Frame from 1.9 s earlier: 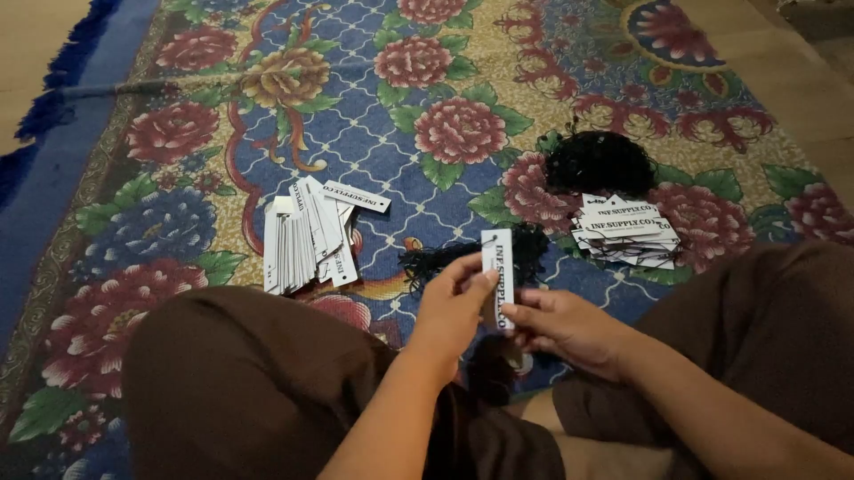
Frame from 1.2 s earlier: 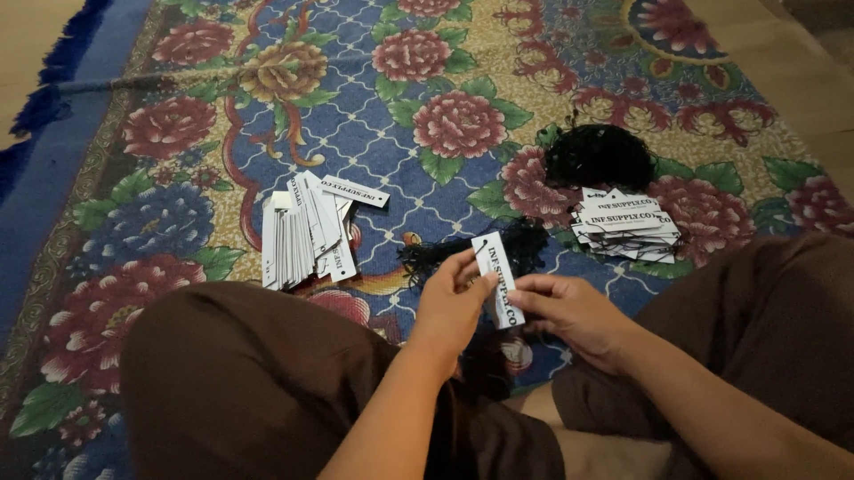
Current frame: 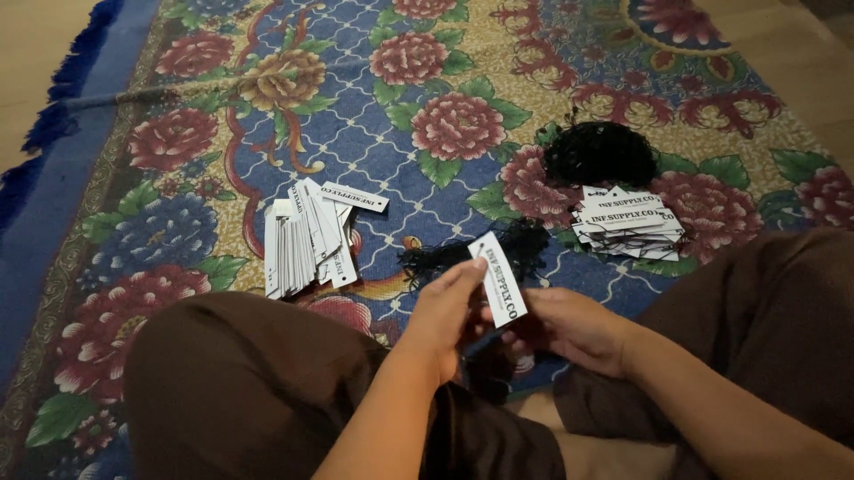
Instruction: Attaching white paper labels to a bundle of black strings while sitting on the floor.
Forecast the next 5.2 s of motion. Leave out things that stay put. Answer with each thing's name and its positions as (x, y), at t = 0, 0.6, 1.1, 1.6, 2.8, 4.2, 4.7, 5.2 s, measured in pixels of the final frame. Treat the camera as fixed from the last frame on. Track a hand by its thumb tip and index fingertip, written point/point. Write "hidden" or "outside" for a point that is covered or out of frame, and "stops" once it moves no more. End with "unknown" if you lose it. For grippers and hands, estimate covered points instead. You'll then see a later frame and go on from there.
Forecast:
white paper label: (498, 279) (446, 278) (517, 329) (483, 287) (495, 283) (504, 271) stops
black string: (480, 257) (478, 278) (530, 292) (473, 259) (472, 258) (479, 252) (483, 251) (490, 252)
left hand: (481, 262)/(487, 265) (424, 264)/(430, 265) (516, 307)/(520, 306) (471, 262)/(472, 263) (486, 264)/(480, 267) (483, 269)/(487, 269) (487, 269)/(486, 267) (494, 269)/(494, 267)
right hand: (509, 293)/(494, 312) (515, 283)/(510, 288) (527, 281)/(525, 280) (507, 310)/(506, 309) (508, 279)/(496, 287) (511, 292)/(504, 300) (510, 294)/(505, 306) (509, 299)/(499, 299)

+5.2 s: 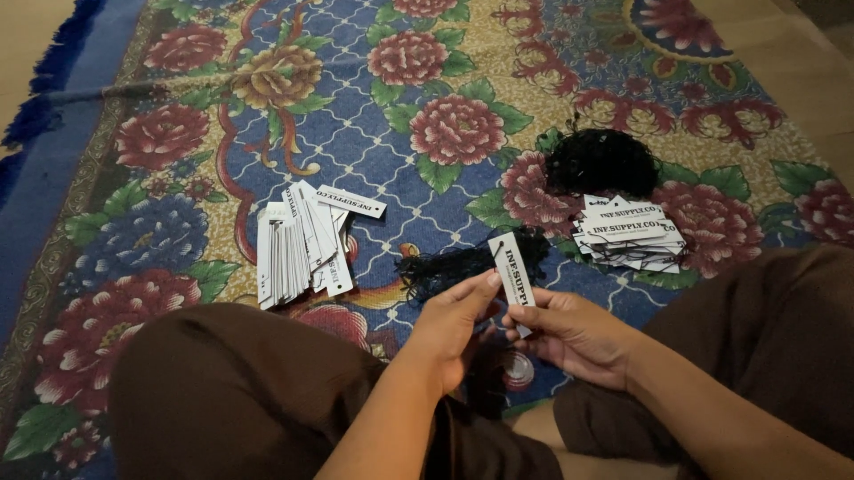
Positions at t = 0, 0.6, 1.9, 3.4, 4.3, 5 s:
white paper label: (512, 280) (518, 276) (509, 292) (646, 219) (630, 224) (630, 224)
black string: (495, 257) (500, 253) (476, 283) hidden hidden hidden
left hand: (499, 276)/(499, 272) (508, 281)/(502, 278) (495, 278)/(487, 285) (456, 284)/(452, 279) (463, 281)/(466, 286) (449, 280)/(449, 279)
right hand: (514, 306)/(503, 306) (521, 293)/(511, 294) (516, 310)/(508, 301) (654, 222)/(678, 230) (531, 313)/(534, 308) (540, 310)/(537, 306)

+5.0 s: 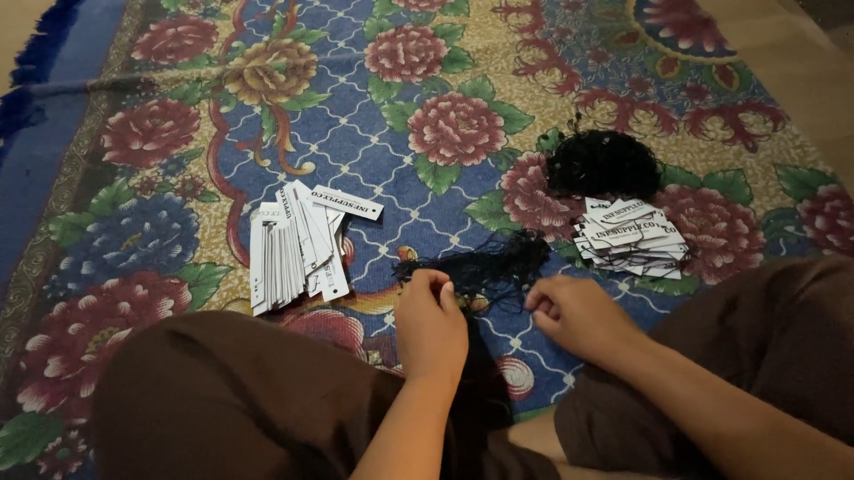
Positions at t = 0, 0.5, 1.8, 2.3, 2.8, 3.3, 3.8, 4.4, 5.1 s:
white paper label: (330, 271) (330, 271) (330, 271) (330, 271) (330, 271) (374, 247) (506, 281) (486, 280) (511, 297)
black string: hidden (511, 292) (503, 322) (515, 309) (513, 303) (510, 302) (521, 287) stops
left hand: (446, 288)/(446, 286) (494, 310)/(500, 304) (505, 326)/(505, 327) (431, 300)/(407, 286) (399, 304)/(338, 299) (374, 265)/(350, 256) (524, 302)/(517, 295) (507, 299)/(515, 286) (511, 300)/(511, 288)
right hand: (538, 317)/(536, 313) (538, 301)/(530, 283) (519, 326)/(512, 325) (526, 308)/(522, 310) (525, 305)/(519, 307) (524, 303)/(518, 303) (526, 290)/(522, 287) (527, 293)/(519, 299) (524, 290)/(521, 305)

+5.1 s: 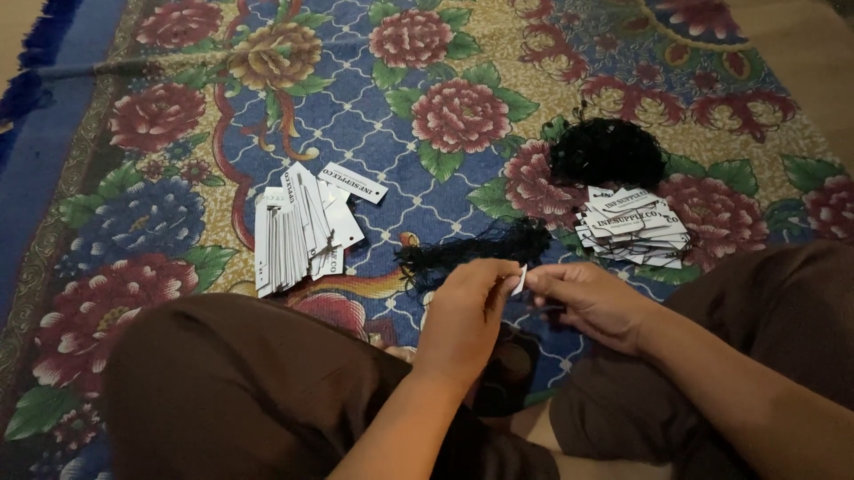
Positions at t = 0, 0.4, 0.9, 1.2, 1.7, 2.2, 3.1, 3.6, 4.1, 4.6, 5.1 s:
white paper label: (515, 280) (512, 290) (510, 304) (523, 277) (513, 262) (500, 268) (478, 249) (497, 283) (526, 332) (493, 281) (470, 270)
black string: (526, 277) (516, 285) (500, 276) (491, 258) (536, 244) (536, 253) (509, 232) (528, 277) (546, 310) (528, 279) (502, 261)
left hand: (515, 283)/(515, 271) (521, 292)/(507, 293) (473, 269)/(475, 275) (380, 255)/(390, 251) (532, 311)/(526, 301) (507, 264)/(487, 284) (474, 249)/(480, 250) (499, 278)/(510, 256) (545, 338)/(523, 335) (507, 273)/(486, 280) (480, 261)/(465, 275)
right hand: (528, 275)/(525, 290) (522, 287)/(513, 304) (528, 285)/(525, 287) (553, 247)/(552, 253) (551, 253)/(554, 258) (542, 265)/(538, 268) (523, 311)/(520, 299) (538, 293)/(533, 280) (542, 282)/(539, 267) (533, 299)/(531, 286) (528, 298)/(521, 297)

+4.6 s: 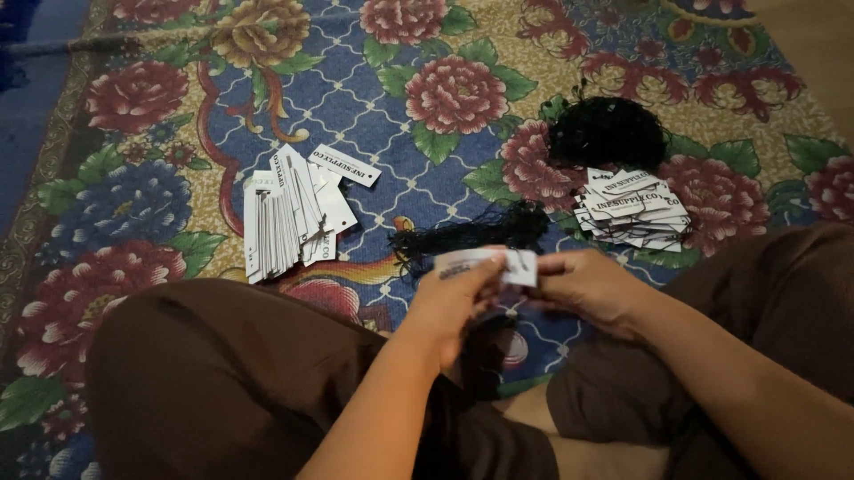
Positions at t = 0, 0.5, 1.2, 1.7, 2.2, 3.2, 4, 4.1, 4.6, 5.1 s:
white paper label: (486, 267) (462, 255) (496, 282) (488, 274) (518, 256) (517, 278) (528, 234) (540, 244) (548, 236) (679, 170)
black string: (522, 264) (494, 246) (532, 277) (519, 267) (545, 233) (484, 256) (491, 252) (506, 263) (511, 265) (629, 191)
left hand: (500, 258)/(478, 265) (472, 246)/(457, 260) (516, 269)/(484, 283) (502, 257)/(474, 267) (497, 260)/(495, 256) (480, 261)/(483, 259) (499, 259)/(490, 262) (512, 271)/(497, 270) (515, 278)/(505, 269) (519, 284)/(506, 262)
right hand: (526, 284)/(525, 271) (522, 283)/(514, 282) (531, 283)/(525, 267) (530, 270)/(526, 255) (554, 241)/(545, 235) (520, 289)/(513, 286) (528, 258)/(521, 259) (532, 265)/(527, 262) (533, 258)/(533, 264) (614, 208)/(611, 214)

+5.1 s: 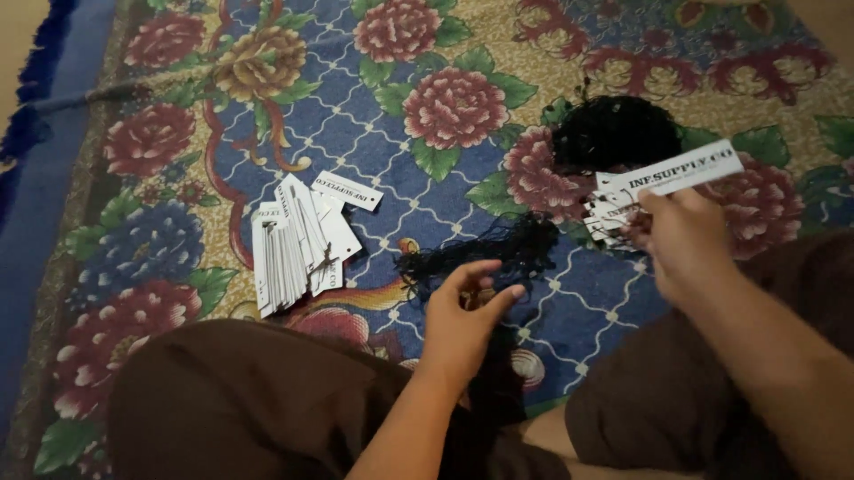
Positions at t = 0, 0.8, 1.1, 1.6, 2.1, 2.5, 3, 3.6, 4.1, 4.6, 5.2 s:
white paper label: (681, 171) (642, 201) stops
white paper label: (340, 235) (340, 235) (340, 235) (340, 235) (340, 235) (340, 235) (340, 235) (340, 235) (340, 235) (339, 237) (458, 243)
black string: hidden hidden hidden hidden (510, 280) (564, 222) (509, 285) (499, 296) (500, 287) (503, 284) (517, 276)
left hand: (518, 302)/(505, 279) (468, 293)/(460, 277) (483, 322)/(481, 292) (479, 320)/(476, 290) (500, 291)/(499, 291) (410, 268)/(418, 271) (496, 297)/(511, 291) (491, 303)/(490, 295) (444, 281)/(436, 268) (404, 283)/(353, 258) (419, 240)/(416, 233)
right hand: (615, 215)/(613, 220) (639, 215)/(649, 184) (534, 298)/(522, 283) (529, 300)/(528, 291) (523, 280)/(521, 274) (589, 220)/(588, 215) (518, 284)/(519, 225) (508, 306)/(507, 295) (512, 287)/(514, 282) (516, 289)/(516, 281) (527, 282)/(526, 275)

